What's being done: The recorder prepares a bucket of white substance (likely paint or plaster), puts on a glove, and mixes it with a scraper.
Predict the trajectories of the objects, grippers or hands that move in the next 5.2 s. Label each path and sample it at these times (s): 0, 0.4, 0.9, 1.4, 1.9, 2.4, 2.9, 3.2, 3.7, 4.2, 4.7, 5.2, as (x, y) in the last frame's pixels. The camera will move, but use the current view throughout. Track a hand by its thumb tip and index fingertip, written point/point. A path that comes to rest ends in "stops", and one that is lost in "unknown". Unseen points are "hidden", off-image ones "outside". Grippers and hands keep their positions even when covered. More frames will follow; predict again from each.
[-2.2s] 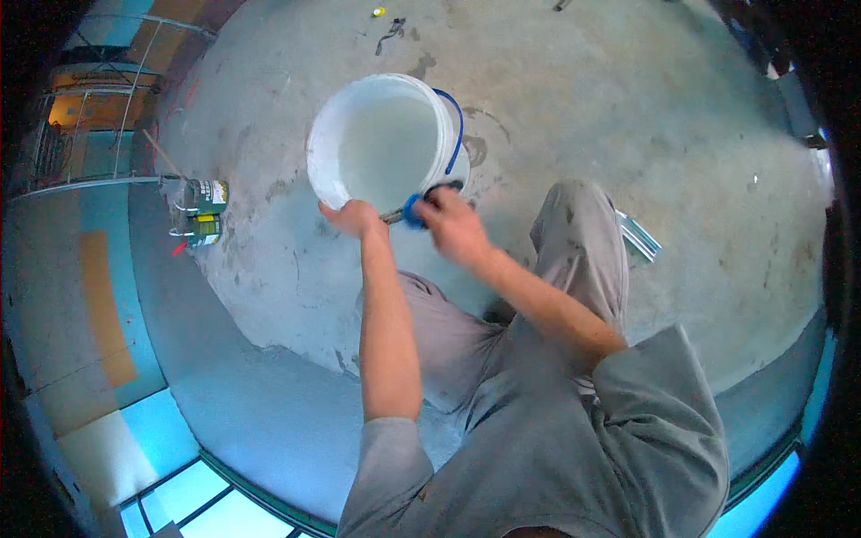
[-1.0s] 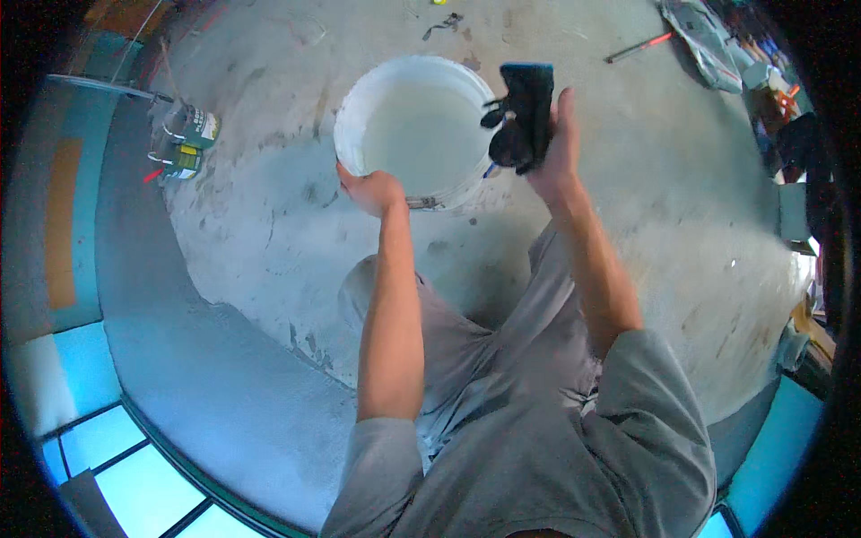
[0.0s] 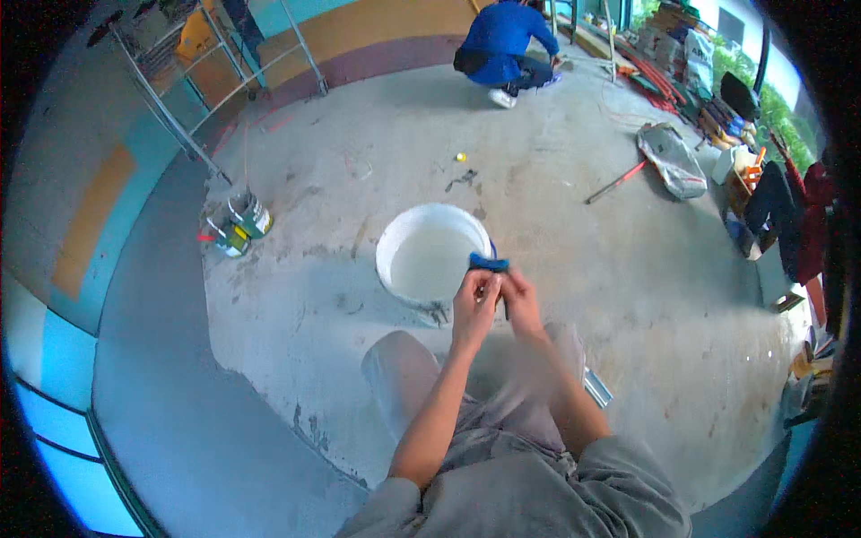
black work glove with blue cuff: (488, 273) (485, 301) (502, 324) (506, 321) (536, 298) (530, 307) (528, 311) (542, 311) (552, 317) hidden hidden hidden
left hand: (497, 278)/(495, 278) (480, 302)/(481, 299) (492, 308)/(488, 302) (502, 307)/(504, 308) (539, 318)/(538, 317) (541, 345)/(540, 345) (535, 350)/(534, 349) (541, 355)/(540, 354) (545, 363)/(546, 362) (533, 365)/(534, 366) (377, 281)/(362, 272) (383, 245)/(376, 238)
right hand: (507, 274)/(498, 273) (492, 312)/(494, 285) (524, 307)/(521, 298) (520, 321)/(514, 315) (543, 295)/(539, 289) (517, 304)/(508, 293) (541, 276)/(497, 297) (532, 292)/(516, 282) (570, 285)/(541, 275) (539, 289)/(531, 279) (498, 259)/(503, 248) (475, 283)/(495, 262)

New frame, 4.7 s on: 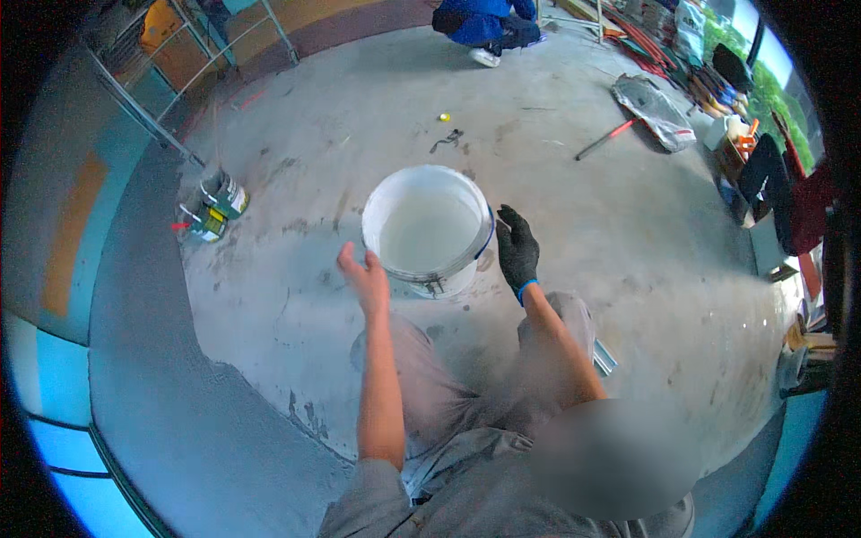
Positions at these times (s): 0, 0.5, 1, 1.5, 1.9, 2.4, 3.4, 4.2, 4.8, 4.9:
left hand: (371, 252)/(353, 243) (373, 212)/(365, 205) (387, 237)/(374, 226) (381, 258)/(362, 245) (416, 273)/(387, 270) (379, 215)/(356, 209) (368, 245)/(367, 241) (368, 237)/(360, 232) (375, 234)/(369, 220) (375, 233)/(369, 219)
right hand: (502, 222)/(507, 210) (478, 248)/(498, 226) (502, 209)/(499, 183) (433, 189)/(419, 183) (439, 246)/(447, 242) (463, 246)/(460, 244) (416, 237)/(418, 236) (457, 177)/(448, 156) (486, 254)/(497, 222) (487, 256)/(489, 228)

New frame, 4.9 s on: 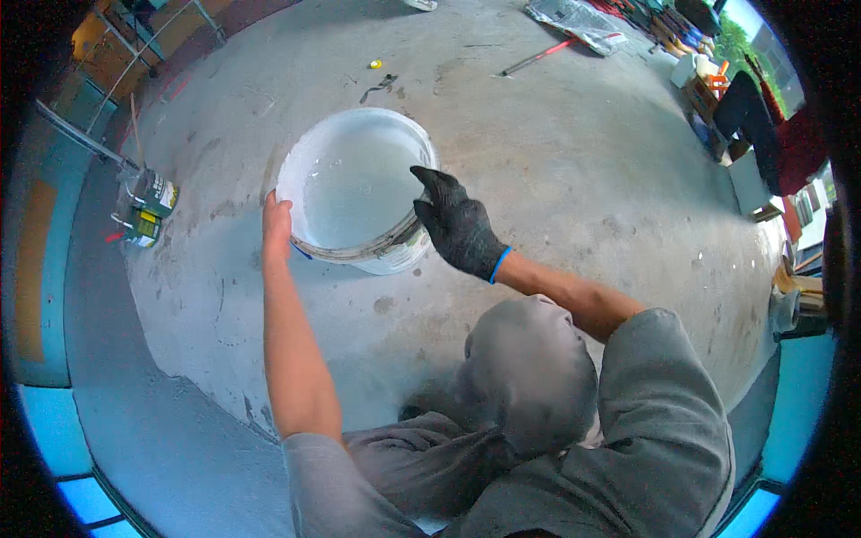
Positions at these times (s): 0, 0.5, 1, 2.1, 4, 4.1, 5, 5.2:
left hand: (289, 201)/(283, 186) (289, 204)/(284, 194) (281, 199)/(276, 185) (278, 207)/(274, 193) (288, 197)/(283, 183) (287, 197)/(282, 182) (298, 179)/(290, 175) (277, 174)/(277, 179)
right hand: (419, 204)/(418, 168) (377, 229)/(378, 222) (313, 216)/(329, 204) (404, 165)/(417, 129) (414, 265)/(392, 250) (417, 259)/(394, 246) (388, 249)/(363, 243) (353, 153)/(339, 151)

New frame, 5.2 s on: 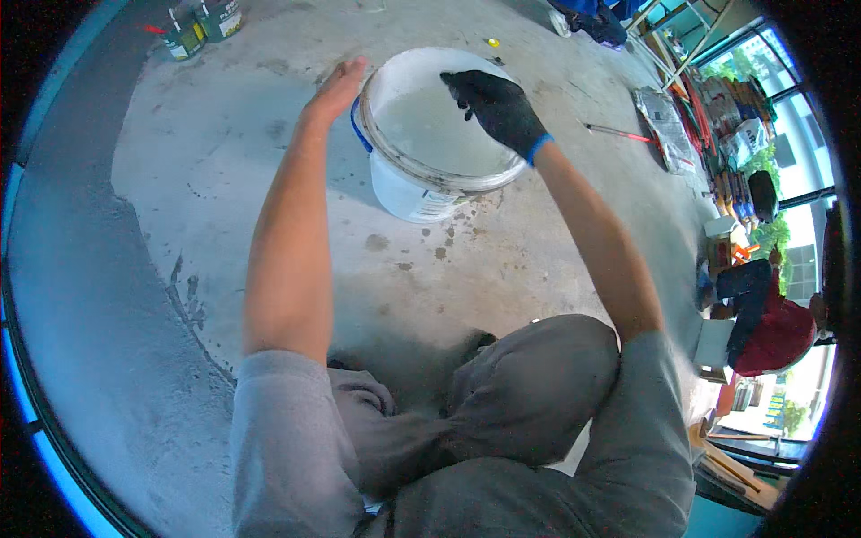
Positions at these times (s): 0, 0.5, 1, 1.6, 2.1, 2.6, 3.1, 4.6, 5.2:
left hand: (370, 63)/(357, 70) (342, 71)/(323, 77) (326, 87)/(309, 93) (333, 86)/(321, 92) (344, 78)/(331, 82) (330, 84)/(317, 89) (335, 81)/(323, 88) (356, 82)/(347, 92) (351, 105)/(356, 108)
right hand: (463, 92)/(449, 82) (443, 151)/(437, 144) (454, 154)/(451, 145) (480, 181)/(468, 168) (469, 186)/(467, 174) (470, 157)/(459, 152) (473, 179)/(466, 165) (434, 151)/(443, 150) (458, 152)/(451, 144)

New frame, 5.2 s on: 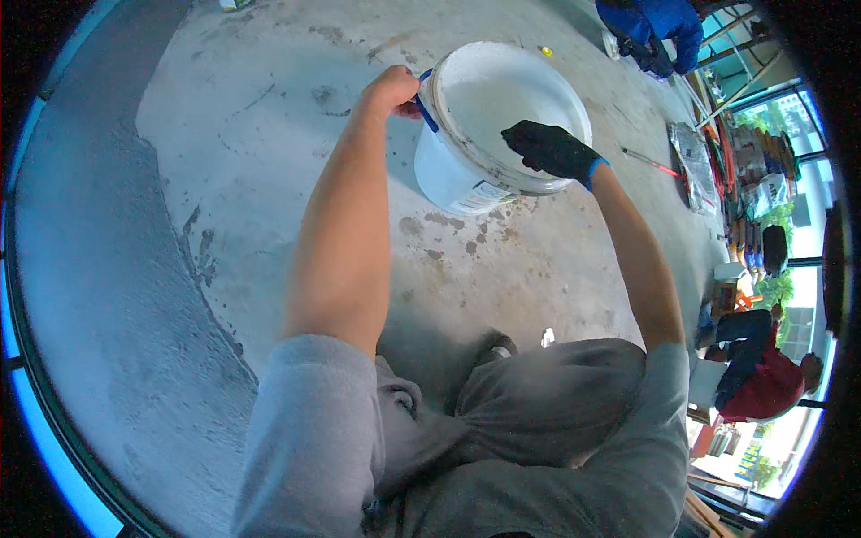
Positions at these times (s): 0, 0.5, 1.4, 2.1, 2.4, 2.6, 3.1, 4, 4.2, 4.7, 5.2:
left hand: (416, 83)/(419, 88) (438, 95)/(437, 106) (433, 102)/(431, 110) (429, 95)/(436, 108) (432, 101)/(431, 108) (433, 96)/(437, 103) (427, 95)/(431, 107) (430, 95)/(436, 106) (433, 98)/(438, 109) (435, 93)/(439, 104) (428, 102)/(428, 113)
right hand: (517, 154)/(509, 144) (486, 162)/(479, 155) (497, 169)/(489, 161) (518, 178)/(505, 169) (540, 183)/(534, 178) (494, 162)/(488, 160) (499, 174)/(502, 167) (480, 156)/(490, 154) (528, 186)/(522, 176) (462, 140)/(481, 139) (511, 144)/(513, 144)

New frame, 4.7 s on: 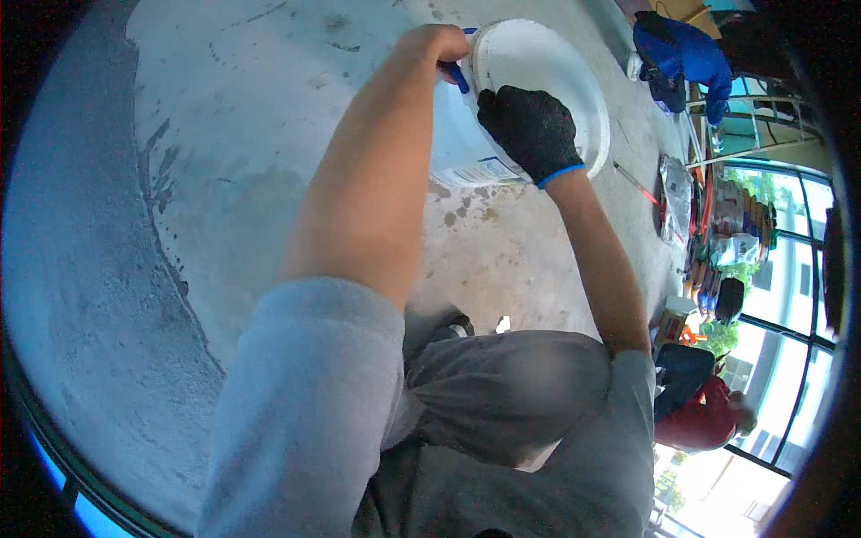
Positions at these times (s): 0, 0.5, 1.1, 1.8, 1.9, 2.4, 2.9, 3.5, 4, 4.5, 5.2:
white plastic bucket with blue handle: (518, 105) (516, 107) (512, 107) (509, 114) (518, 116) (506, 109) (511, 114) (507, 113) (509, 112) (501, 112) (492, 112)
left hand: (464, 55)/(462, 67) (452, 61)/(448, 73) (444, 64)/(443, 76) (441, 63)/(443, 70) (446, 37)/(442, 44) (466, 23)/(455, 41) (455, 57)/(452, 69) (449, 45)/(441, 61) (449, 38)/(442, 50) (430, 37)/(424, 43) (431, 27)/(423, 36)
right hand: (486, 111)/(504, 116) (516, 127)/(518, 127) (534, 67)/(533, 84) (567, 73)/(567, 49) (552, 90)/(544, 79) (503, 171)/(505, 152) (466, 103)/(482, 104) (501, 139)/(498, 134) (534, 72)/(533, 88) (482, 139)/(470, 132) (552, 56)/(544, 68)

